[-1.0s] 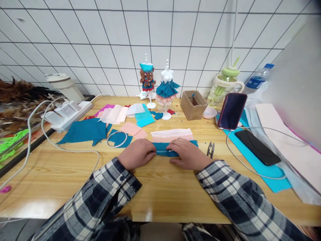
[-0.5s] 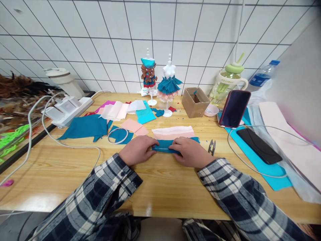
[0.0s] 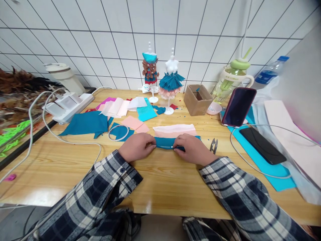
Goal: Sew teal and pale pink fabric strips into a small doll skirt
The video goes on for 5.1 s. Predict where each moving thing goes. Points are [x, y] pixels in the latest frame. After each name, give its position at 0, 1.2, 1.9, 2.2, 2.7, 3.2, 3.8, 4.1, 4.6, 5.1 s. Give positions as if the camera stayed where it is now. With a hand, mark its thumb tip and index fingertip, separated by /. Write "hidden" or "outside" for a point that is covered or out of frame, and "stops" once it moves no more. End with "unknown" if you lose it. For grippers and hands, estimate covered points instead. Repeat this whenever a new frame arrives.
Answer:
teal and pale pink layered fabric strip: [170, 138] [171, 137] [170, 137] [173, 134] [172, 136] [173, 136] [173, 130] [172, 136] [174, 141] [172, 140]
long white tape backing strip: [167, 147] hidden hidden hidden hidden hidden hidden [167, 139] [169, 142] [168, 143]
left hand: [154, 146]/[155, 146] [159, 141]/[157, 142] [158, 140]/[155, 138] [170, 154]/[173, 140] [176, 165]/[172, 144] [175, 165]/[173, 145] [178, 157]/[179, 147] [172, 147]/[171, 144] [173, 150]/[172, 153] [170, 149]/[171, 151]
right hand: [176, 149]/[175, 149] [175, 143]/[177, 146] [174, 144]/[178, 146] [174, 144]/[177, 146] [173, 143]/[177, 146] [179, 150]/[181, 146] [177, 143]/[174, 141] [175, 145]/[169, 141] [174, 147]/[171, 146] [172, 148]/[171, 148]

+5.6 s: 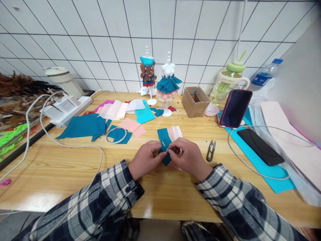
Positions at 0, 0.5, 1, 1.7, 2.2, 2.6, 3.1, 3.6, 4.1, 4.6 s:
teal and pale pink layered fabric strip: [170, 143] [171, 145] [170, 149] [171, 148] [171, 149] [172, 151] [174, 154] [162, 160] [160, 155] [160, 154]
long white tape backing strip: [165, 146] [167, 147] [164, 144] [164, 145] [165, 145] [166, 147] [172, 144] [188, 131] [202, 94] hidden
left hand: [168, 152]/[167, 155] [169, 150]/[167, 153] [165, 149]/[165, 153] [164, 151]/[162, 157] [165, 153]/[163, 158] [166, 154]/[166, 158] [169, 156]/[170, 161] [149, 150]/[144, 156] [144, 146]/[145, 145] [145, 142]/[149, 142]
right hand: [171, 151]/[170, 152] [170, 149]/[168, 150] [169, 149]/[166, 149] [170, 150]/[168, 149] [169, 152]/[168, 152] [169, 151]/[169, 153] [176, 142]/[176, 143] [190, 132]/[190, 134] [209, 96]/[209, 97] [205, 103]/[201, 98]

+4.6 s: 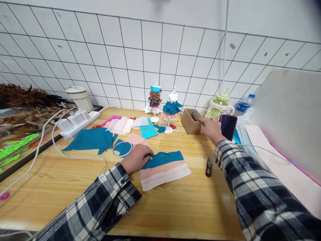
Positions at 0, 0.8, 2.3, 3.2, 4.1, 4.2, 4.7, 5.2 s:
teal and pale pink layered fabric strip: [164, 169] [163, 168] [170, 170] [166, 175] [166, 178] [166, 177] [169, 174] [171, 172]
left hand: [151, 157]/[153, 156] [149, 156]/[150, 155] [151, 156]/[156, 151] [163, 158]/[161, 162] [167, 164]/[164, 165] [166, 165]/[163, 165] [163, 163]/[159, 164] [159, 157]/[157, 160]
right hand: [202, 123]/[199, 119] [175, 155]/[170, 149] [180, 157]/[182, 158] [178, 164]/[180, 164] [173, 167]/[174, 167] [174, 165]/[175, 166] [177, 162]/[179, 162] [180, 159]/[183, 160]

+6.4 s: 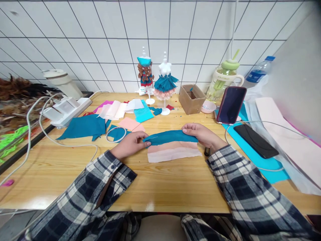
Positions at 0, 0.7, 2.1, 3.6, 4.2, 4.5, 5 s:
teal and pale pink layered fabric strip: [172, 145] [171, 154] [175, 152] [174, 154] [176, 153] stops
left hand: [153, 144]/[150, 141] [160, 143]/[162, 148] [161, 147]/[157, 150] [153, 146]/[149, 154] [159, 145]/[155, 154] stops
right hand: [183, 131]/[183, 133] [166, 144]/[161, 141] [163, 145]/[164, 147] [159, 147]/[155, 146] [162, 145]/[159, 141] [161, 147]/[159, 146] [163, 146]/[160, 146]

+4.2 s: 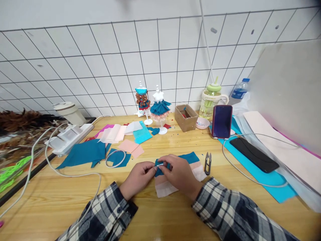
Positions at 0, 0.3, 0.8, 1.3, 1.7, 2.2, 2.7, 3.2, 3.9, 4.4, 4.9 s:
teal and pale pink layered fabric strip: [177, 175] [177, 175] [178, 174] [178, 172] [170, 171] [165, 164] [164, 163] [163, 165] [158, 172] [163, 179] [165, 182]
short white tape backing strip: [160, 165] [157, 168] [159, 165] [161, 162] [162, 160] [171, 152] [194, 115] hidden hidden hidden hidden
left hand: [159, 167]/[155, 177] [159, 169]/[155, 180] [159, 169]/[155, 179] [159, 167]/[156, 178] [153, 160]/[152, 170] [146, 154]/[150, 157] [144, 155]/[150, 149] [145, 157]/[151, 152] [145, 159]/[152, 156] [143, 154]/[152, 148] [153, 164]/[152, 167]
right hand: [162, 167]/[158, 163] [161, 169]/[159, 169] [163, 168]/[160, 168] [163, 167]/[161, 167] [167, 162]/[166, 163] [178, 153]/[178, 154] [196, 117]/[196, 117] [197, 118]/[190, 113] [160, 160]/[158, 158] [160, 164]/[160, 166] [161, 165]/[160, 167]

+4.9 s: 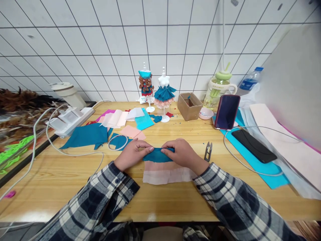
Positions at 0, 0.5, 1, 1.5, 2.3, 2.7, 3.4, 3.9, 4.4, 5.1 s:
teal and pale pink layered fabric strip: [166, 165] [168, 161] [165, 167] [167, 159] [172, 136] [171, 147] [186, 141] [165, 137] [161, 135] [157, 157]
left hand: [154, 149]/[154, 152] [152, 145]/[153, 143] [156, 149]/[155, 151] [153, 146]/[151, 146] [146, 138]/[144, 129] [155, 151]/[159, 141] [162, 155]/[159, 132] [160, 132]/[160, 129] [154, 130]/[151, 122] [163, 150]/[159, 148]
right hand: [162, 150]/[161, 152] [165, 147]/[163, 148] [160, 152]/[159, 152] [172, 145]/[171, 147] [193, 128]/[191, 126] [188, 133]/[185, 131] [178, 132]/[172, 131] [186, 126]/[174, 135] [172, 145]/[170, 140] [173, 148]/[169, 140]

